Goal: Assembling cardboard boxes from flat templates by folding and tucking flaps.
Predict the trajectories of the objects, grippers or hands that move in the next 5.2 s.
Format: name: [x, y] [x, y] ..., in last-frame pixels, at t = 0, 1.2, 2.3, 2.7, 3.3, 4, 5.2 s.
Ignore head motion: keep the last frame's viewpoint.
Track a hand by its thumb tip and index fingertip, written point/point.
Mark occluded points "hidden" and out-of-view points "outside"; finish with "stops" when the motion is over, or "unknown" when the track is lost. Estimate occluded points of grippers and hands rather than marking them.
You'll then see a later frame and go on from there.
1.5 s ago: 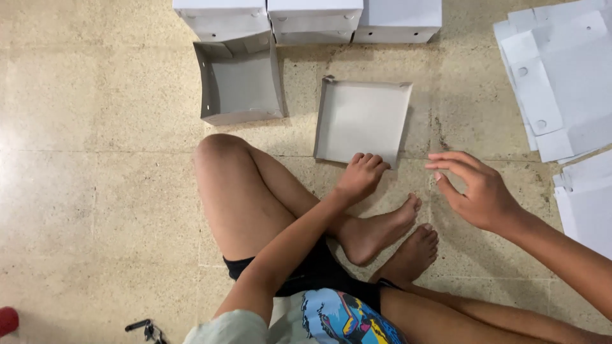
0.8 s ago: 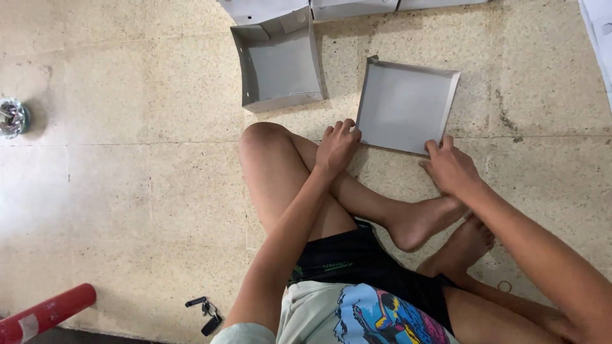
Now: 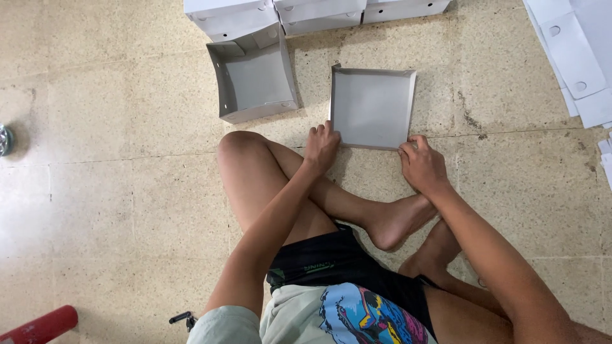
shallow cardboard box lid: [372, 108] [366, 115] [343, 106] [342, 107] [338, 106] [369, 118] [374, 105]
left hand: [331, 143]/[331, 140] [357, 153]/[361, 137] [379, 148]/[378, 145] [371, 143]/[376, 144] [373, 144]/[373, 144] [386, 170]/[382, 171] [377, 163]/[372, 163]
right hand: [401, 152]/[403, 152] [410, 135]/[413, 131] [381, 139]/[379, 143] [378, 141]/[376, 143] [377, 145]/[377, 140] [410, 147]/[409, 146] [426, 145]/[424, 145]

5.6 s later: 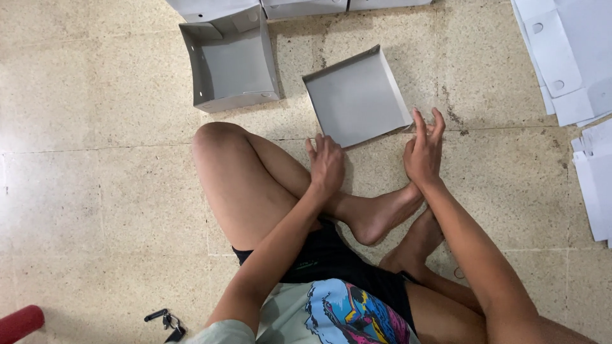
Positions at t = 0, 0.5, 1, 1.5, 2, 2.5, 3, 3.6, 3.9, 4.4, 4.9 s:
shallow cardboard box lid: [358, 97] [346, 110] [338, 114] [340, 114] [341, 113] [338, 113] [334, 113] [337, 115] [340, 115] [342, 115] [344, 98]
left hand: [333, 159]/[333, 152] [365, 153]/[374, 144] [363, 150]/[369, 146] [362, 150]/[372, 145] [361, 150]/[372, 147] [363, 150]/[371, 146] [361, 145]/[362, 137] [364, 142]/[359, 132] [359, 150]/[363, 135] [361, 152]/[368, 142] [366, 141]/[377, 131]
right hand: [417, 140]/[416, 111] [391, 143]/[388, 140] [387, 142]/[387, 134] [389, 139]/[393, 134] [394, 136]/[398, 135] [390, 147]/[386, 132] [385, 143]/[385, 129] [386, 143]/[388, 129] [388, 142]/[389, 125] [386, 145]/[392, 125] [389, 129]/[397, 105]

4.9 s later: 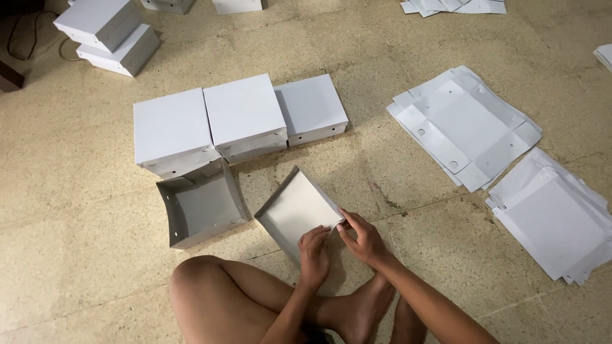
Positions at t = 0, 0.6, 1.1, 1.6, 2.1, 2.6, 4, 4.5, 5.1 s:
shallow cardboard box lid: [297, 213] [312, 178] [295, 174] [284, 162] [282, 168] [283, 177] [272, 186] [274, 189] [271, 184]
left hand: [325, 242]/[331, 232] [322, 208]/[333, 206] [311, 202]/[312, 194] [306, 194]/[308, 188] [303, 196]/[308, 193] [305, 204]/[306, 200] [304, 215]/[303, 209] [306, 219]/[304, 212] [299, 206]/[301, 201]
right hand: [339, 229]/[339, 208] [322, 211]/[316, 193] [309, 202]/[312, 185] [307, 202]/[304, 192] [306, 201]/[305, 194] [300, 199]/[299, 196] [296, 204]/[297, 202] [297, 205]/[296, 201] [297, 209]/[296, 204]

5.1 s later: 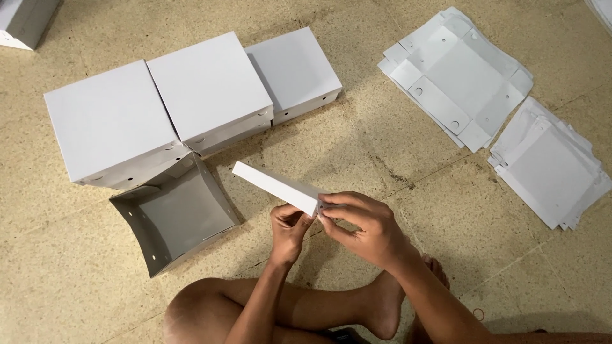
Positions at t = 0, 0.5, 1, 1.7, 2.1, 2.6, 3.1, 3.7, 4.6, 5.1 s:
shallow cardboard box lid: [281, 189] [278, 190] [278, 186] [297, 176] [304, 191] [307, 196] [310, 194] [309, 190] [300, 189] [313, 202]
left hand: [319, 210]/[321, 203] [316, 212]/[316, 206] [307, 216]/[318, 205] [333, 212]/[333, 211] [350, 215]/[353, 216] [352, 221]/[349, 220] [323, 233]/[324, 222] [280, 234]/[276, 231] [280, 238]/[276, 238] [293, 249]/[289, 224]
right hand: [324, 220]/[323, 215] [320, 220]/[316, 217] [317, 217]/[305, 198] [335, 218]/[339, 199] [358, 220]/[351, 194] [351, 226]/[348, 196] [352, 227]/[350, 222] [351, 221]/[353, 219] [368, 215]/[358, 195] unknown

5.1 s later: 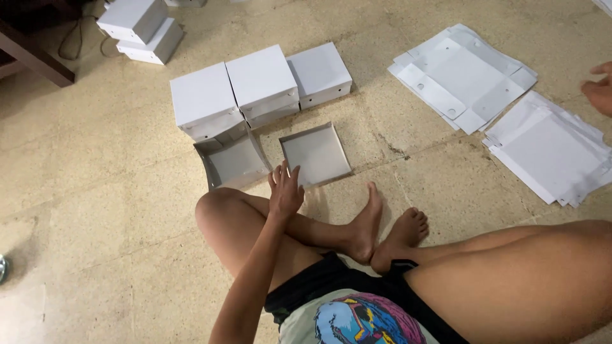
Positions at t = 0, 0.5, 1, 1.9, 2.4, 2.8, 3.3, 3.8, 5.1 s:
shallow cardboard box lid: [316, 156] [316, 154] [322, 155] [323, 153] [322, 152] [323, 151] [325, 154] [328, 155] [338, 157]
left hand: [299, 188]/[298, 170] [346, 144]/[328, 137] [344, 159]/[334, 146] [347, 157]/[335, 143] [346, 152]/[333, 139] [347, 152]/[334, 140] [352, 158]/[338, 143] [363, 167]/[339, 143] [322, 196]/[323, 192]

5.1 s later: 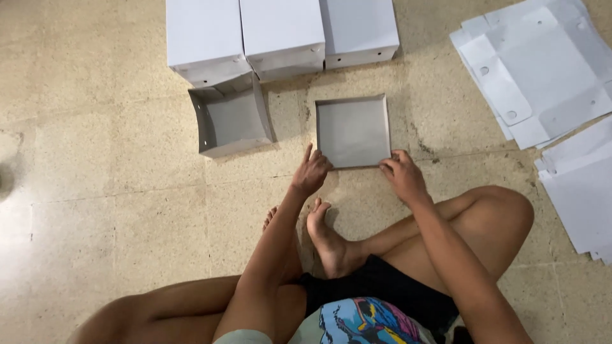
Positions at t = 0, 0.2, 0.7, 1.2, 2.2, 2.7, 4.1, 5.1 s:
left hand: [325, 170]/[327, 166] [328, 162]/[331, 162] [324, 166]/[329, 166] [326, 165]/[329, 163] [334, 165]/[327, 147] [332, 160]/[330, 145] [329, 163]/[317, 141] [325, 162]/[323, 155]
right hand: [382, 165]/[383, 163] [389, 162]/[389, 158] [390, 161]/[393, 162] [389, 163]/[393, 164] [388, 161]/[395, 145] [388, 160]/[394, 144] [396, 153]/[403, 143] [397, 164]/[399, 164]

